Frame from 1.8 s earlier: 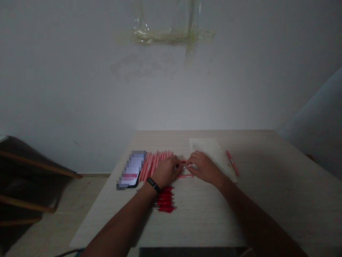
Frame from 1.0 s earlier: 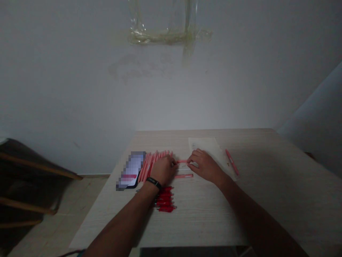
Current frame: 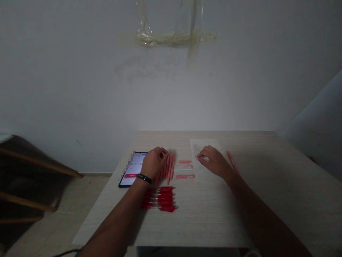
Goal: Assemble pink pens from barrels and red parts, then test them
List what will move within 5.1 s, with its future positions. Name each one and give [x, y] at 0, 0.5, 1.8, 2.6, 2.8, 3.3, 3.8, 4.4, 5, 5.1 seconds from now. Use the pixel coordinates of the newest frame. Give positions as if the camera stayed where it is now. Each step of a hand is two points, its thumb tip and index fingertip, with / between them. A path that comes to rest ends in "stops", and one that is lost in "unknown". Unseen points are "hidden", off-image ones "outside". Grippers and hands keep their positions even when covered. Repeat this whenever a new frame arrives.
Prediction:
left hand: [168, 154]/[167, 156] [169, 155]/[168, 157] [177, 163]/[177, 164] [178, 164]/[177, 165] [177, 164]/[176, 165] [179, 163]/[178, 164] [181, 164]/[182, 165] [181, 166]/[182, 167] [185, 167]/[186, 166] [185, 169]/[187, 164]
right hand: [200, 158]/[200, 160] [200, 158]/[200, 160] [194, 163]/[194, 165] [192, 165]/[193, 166] [192, 166]/[194, 167] [191, 164]/[192, 164] [191, 165]/[192, 165] [191, 167]/[192, 167] [189, 167]/[189, 168] [191, 166]/[191, 166]

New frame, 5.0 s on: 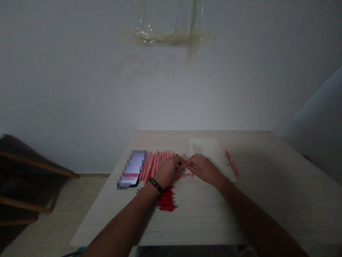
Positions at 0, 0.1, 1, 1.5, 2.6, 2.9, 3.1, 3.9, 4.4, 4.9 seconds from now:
pink pen barrel half with clip: [186, 176] [186, 176] [188, 175] [187, 169] [186, 162] [184, 162] [186, 168] [189, 175] [185, 174] [185, 174]
thin white pen refill: [184, 169] [184, 169] [184, 169] [184, 169] [184, 169] [184, 169] [184, 168] [184, 166] [183, 164] [179, 160]
left hand: [185, 167]/[185, 165] [185, 168]/[186, 164] [185, 178]/[187, 176] [184, 171]/[186, 169] [183, 164]/[183, 162] [184, 165]/[184, 163] [186, 171]/[188, 169] [186, 178]/[190, 177] [182, 166]/[185, 164] [176, 161]/[177, 163]
right hand: [188, 167]/[188, 168] [190, 165]/[190, 166] [194, 162]/[193, 163] [194, 161]/[194, 162] [192, 163]/[189, 160] [192, 165]/[191, 165] [192, 167]/[192, 167] [194, 164]/[194, 165] [189, 165]/[190, 165] [188, 164]/[189, 165]

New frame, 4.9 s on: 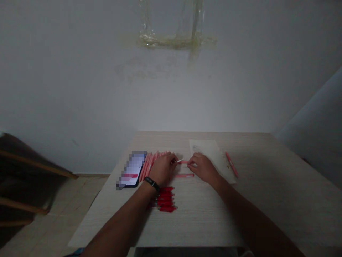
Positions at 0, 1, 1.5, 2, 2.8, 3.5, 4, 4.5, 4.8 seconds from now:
pink pen barrel front half: [185, 163] [187, 162] [187, 163] [188, 161] [192, 157] [191, 160] [191, 161] [190, 162] [189, 164]
left hand: [176, 162]/[178, 164] [176, 165]/[179, 166] [177, 166]/[180, 167] [177, 165]/[179, 166] [174, 165]/[176, 165] [175, 166]/[176, 166] [173, 166]/[176, 166] [175, 167]/[177, 166] [178, 169]/[181, 166]
right hand: [188, 166]/[189, 166] [190, 163]/[190, 163] [187, 165]/[188, 166] [189, 162]/[189, 163] [195, 159]/[192, 158] [195, 160]/[191, 160] [195, 161]/[192, 161] [194, 162]/[190, 162] [191, 165]/[188, 165]

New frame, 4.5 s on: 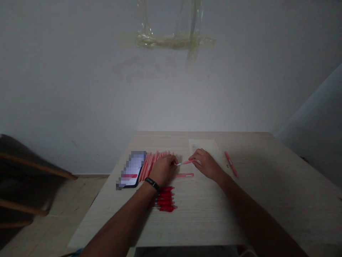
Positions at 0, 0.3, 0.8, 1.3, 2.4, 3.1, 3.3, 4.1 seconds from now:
pink pen barrel half with clip: [184, 175] [184, 175] [184, 175] [184, 175] [184, 175] [186, 176] [185, 168] [178, 161]
pink pen barrel front half: [190, 161] [188, 164] [187, 164] [191, 158] [195, 159] [196, 158] stops
thin white pen refill: [180, 164] [181, 167] [181, 165] [179, 157] [184, 160] [185, 158] [187, 158] [188, 157]
left hand: [174, 167]/[177, 166] [178, 169]/[181, 166] [182, 168]/[184, 163] [174, 157]/[175, 157] [180, 164]/[181, 160] [182, 175]/[186, 175] [181, 169]/[184, 169] [176, 163]/[177, 163]
right hand: [193, 162]/[190, 162] [190, 165]/[187, 165] [188, 166]/[186, 166] [195, 158]/[192, 158] [198, 160]/[195, 161] [199, 158]/[196, 159] [200, 157]/[197, 157] [201, 157]/[198, 157]

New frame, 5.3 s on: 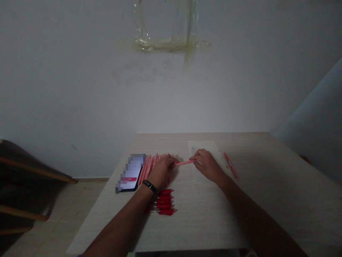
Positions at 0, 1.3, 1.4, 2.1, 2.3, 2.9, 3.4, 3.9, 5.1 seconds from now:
pink pen barrel front half: [191, 161] [191, 163] [191, 163] [191, 163] [191, 163] [191, 163] [191, 163] [191, 163] [164, 159]
right hand: [195, 162]/[190, 161] [191, 164]/[193, 163] [191, 164]/[193, 163] [191, 165]/[193, 163] [191, 165]/[193, 164] [191, 165]/[193, 165] [191, 164]/[193, 167] [191, 163]/[194, 168] [191, 163]/[190, 163]

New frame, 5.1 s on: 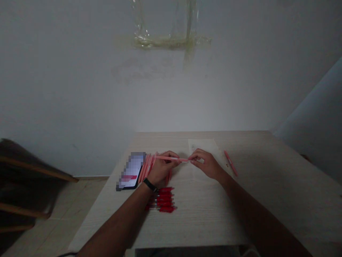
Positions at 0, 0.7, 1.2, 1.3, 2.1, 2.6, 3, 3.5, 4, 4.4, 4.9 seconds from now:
pink pen barrel half with clip: [181, 160] [181, 161] [182, 161] [185, 163] [206, 149] [207, 151] [205, 151] [208, 148] [196, 157] [192, 161] [187, 158]
pink pen barrel front half: [164, 158] [164, 159] [166, 159] [168, 160] [201, 160] [202, 160] [200, 161] [196, 153] [179, 159] [174, 159] [171, 154]
left hand: [181, 161]/[179, 161] [181, 164]/[180, 163] [183, 164]/[182, 162] [184, 164]/[183, 162] [195, 190]/[200, 179] [194, 191]/[200, 179] [194, 192]/[200, 180] [195, 189]/[200, 177] [184, 161]/[187, 159] [185, 161]/[187, 161] [177, 156]/[180, 156]
right hand: [191, 161]/[190, 161] [191, 162]/[190, 162] [190, 165]/[188, 163] [189, 167]/[188, 164] [203, 149]/[203, 149] [202, 153]/[203, 156] [201, 153]/[202, 156] [202, 150]/[203, 151] [192, 158]/[195, 157] [189, 162]/[191, 160] [195, 158]/[192, 159]

